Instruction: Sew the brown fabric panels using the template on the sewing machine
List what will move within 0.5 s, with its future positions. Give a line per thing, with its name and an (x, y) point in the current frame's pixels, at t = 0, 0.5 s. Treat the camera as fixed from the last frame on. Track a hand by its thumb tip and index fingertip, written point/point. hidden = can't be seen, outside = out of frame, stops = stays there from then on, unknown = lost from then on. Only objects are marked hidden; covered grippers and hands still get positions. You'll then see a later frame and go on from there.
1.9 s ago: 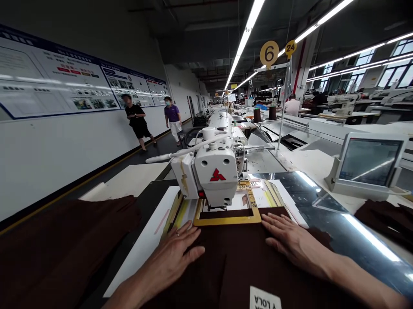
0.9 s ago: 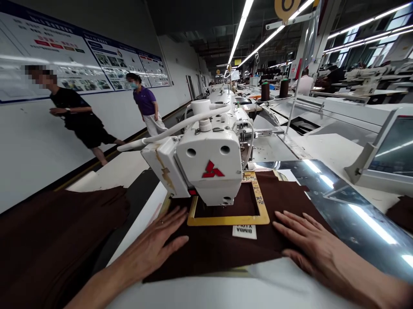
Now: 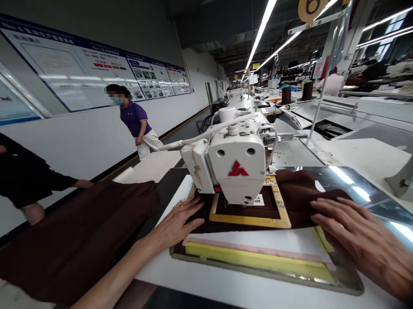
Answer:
right hand: (327, 236)/(309, 225) (305, 220)/(293, 205)

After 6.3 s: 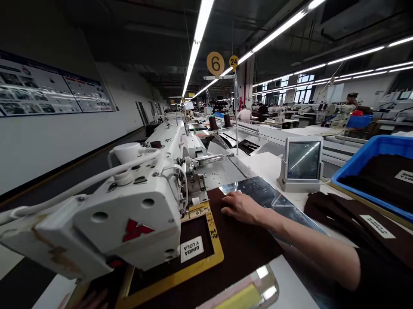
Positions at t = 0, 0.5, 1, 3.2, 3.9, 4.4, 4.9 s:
brown fabric panel with white label: (184, 251) (179, 264) (179, 271) (179, 274) (169, 282) (170, 280) (164, 284)
right hand: (223, 211)/(222, 205) (224, 232)/(219, 224) (235, 259)/(227, 252) unknown

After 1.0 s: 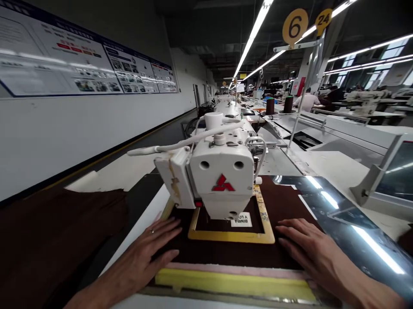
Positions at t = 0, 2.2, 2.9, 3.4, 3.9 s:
brown fabric panel with white label: (229, 226) (230, 228) (221, 230) (222, 229) (218, 230)
left hand: (173, 253)/(182, 228) (164, 238)/(151, 246) (147, 236)/(147, 239) (140, 260)/(148, 238) (140, 274)/(151, 249)

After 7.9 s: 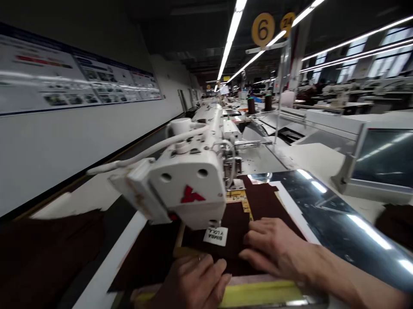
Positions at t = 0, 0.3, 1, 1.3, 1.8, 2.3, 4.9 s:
left hand: (222, 277)/(229, 269) (168, 225)/(173, 229) (186, 211)/(187, 212) (182, 240)/(183, 239) (174, 239)/(186, 235) (165, 264)/(173, 228) (134, 273)/(143, 236)
right hand: (244, 251)/(254, 255) (244, 222)/(245, 217) (245, 208)/(242, 210) (243, 207)/(242, 211) (232, 252)/(225, 246) (229, 265)/(221, 248) (281, 260)/(268, 231)

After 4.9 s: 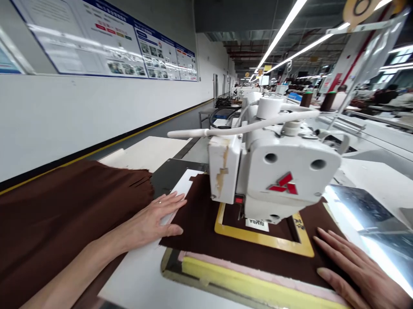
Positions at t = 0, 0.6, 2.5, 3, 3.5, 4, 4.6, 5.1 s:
left hand: (180, 229)/(186, 200) (180, 227)/(186, 199) (184, 199)/(189, 197) (170, 196)/(177, 196) (185, 217)/(188, 203) (194, 274)/(208, 237) (168, 215)/(170, 203) (178, 219)/(174, 199)
right hand: (324, 272)/(313, 238) (323, 270)/(312, 237) (282, 216)/(280, 218) (281, 216)/(282, 216) (281, 212)/(276, 209) (280, 202)/(272, 200) (289, 214)/(287, 205) (289, 213)/(288, 211)

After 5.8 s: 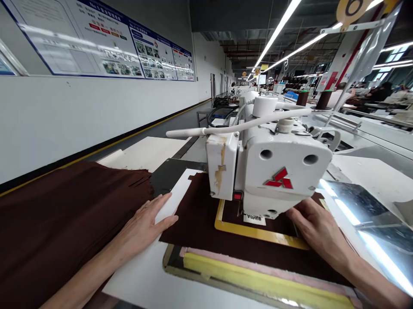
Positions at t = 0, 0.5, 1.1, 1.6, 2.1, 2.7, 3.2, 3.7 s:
left hand: (175, 215)/(170, 196) (176, 226)/(180, 203) (177, 228)/(182, 207) (178, 228)/(182, 207) (197, 233)/(205, 216) (239, 253)/(246, 223) (216, 206)/(216, 204) (223, 197)/(225, 194)
right hand: (289, 206)/(286, 197) (312, 243)/(302, 220) (313, 247)/(301, 223) (312, 249)/(301, 223) (303, 239)/(286, 226) (284, 248)/(272, 228) (273, 214)/(272, 214) (270, 220)/(270, 223)

